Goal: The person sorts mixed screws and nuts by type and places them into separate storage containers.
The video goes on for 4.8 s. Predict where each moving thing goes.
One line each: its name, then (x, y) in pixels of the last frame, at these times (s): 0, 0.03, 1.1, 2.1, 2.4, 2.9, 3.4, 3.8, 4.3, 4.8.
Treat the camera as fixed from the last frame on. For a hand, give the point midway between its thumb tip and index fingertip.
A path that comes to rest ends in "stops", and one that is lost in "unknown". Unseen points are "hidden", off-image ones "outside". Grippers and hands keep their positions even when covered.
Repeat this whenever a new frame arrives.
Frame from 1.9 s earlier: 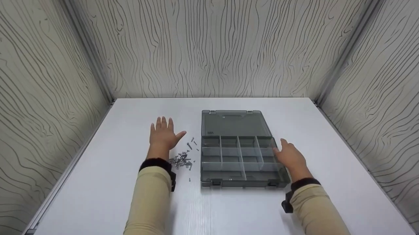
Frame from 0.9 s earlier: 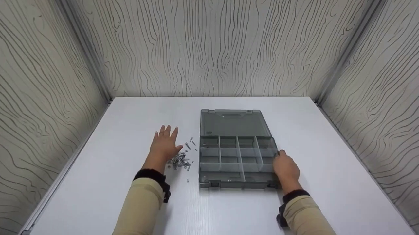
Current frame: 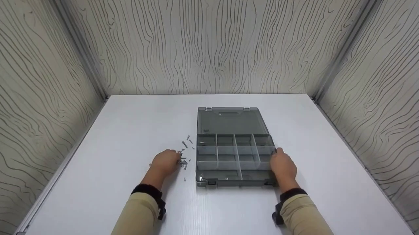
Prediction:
left hand: (184, 168) (184, 168) (201, 160) (206, 162) (202, 159) (192, 165) (192, 167) (193, 168) (193, 165) (199, 155)

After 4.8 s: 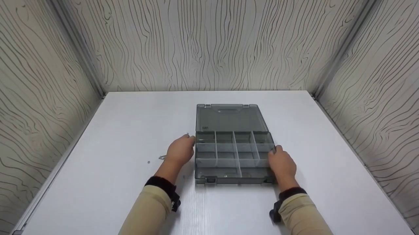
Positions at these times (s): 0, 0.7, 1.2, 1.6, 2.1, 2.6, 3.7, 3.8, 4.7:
small silver screw: (194, 137) hidden hidden (206, 157) stops
left hand: (198, 152) (210, 158) (209, 158) (200, 154) (189, 168) (188, 180) (193, 169) (192, 170) (204, 147)

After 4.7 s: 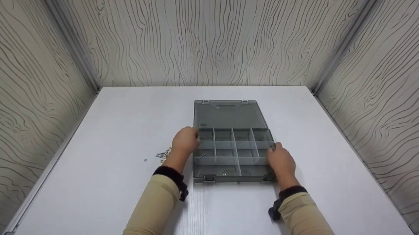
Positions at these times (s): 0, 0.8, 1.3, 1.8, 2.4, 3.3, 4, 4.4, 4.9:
left hand: (202, 144) (200, 145) (190, 152) (186, 159) (185, 158) (203, 154) (204, 157) (195, 153) (185, 164)

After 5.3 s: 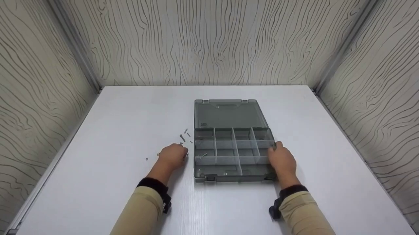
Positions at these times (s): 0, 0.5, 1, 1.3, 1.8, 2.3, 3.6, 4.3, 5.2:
small silver screw: hidden hidden hidden hidden hidden hidden (191, 145) (191, 136) hidden
left hand: (189, 162) (189, 158) (199, 148) (202, 156) (205, 157) (205, 157) (193, 157) (194, 150) (204, 146)

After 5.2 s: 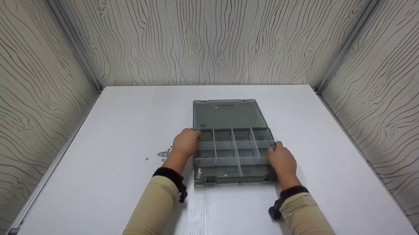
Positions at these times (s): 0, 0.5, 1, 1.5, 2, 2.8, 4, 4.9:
small silver screw: hidden hidden hidden hidden hidden (187, 132) hidden (203, 153)
left hand: (203, 146) (199, 146) (189, 152) (187, 154) (188, 151) (191, 147) (204, 158) (186, 164)

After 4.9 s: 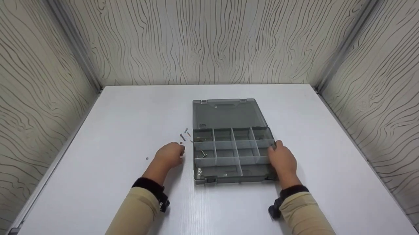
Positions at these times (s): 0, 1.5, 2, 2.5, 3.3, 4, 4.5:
small silver nut: hidden hidden hidden (191, 145) (197, 159) (202, 171) (202, 171)
left hand: (186, 163) (185, 162) (185, 162) (191, 164) (210, 174) (190, 156) (175, 162)

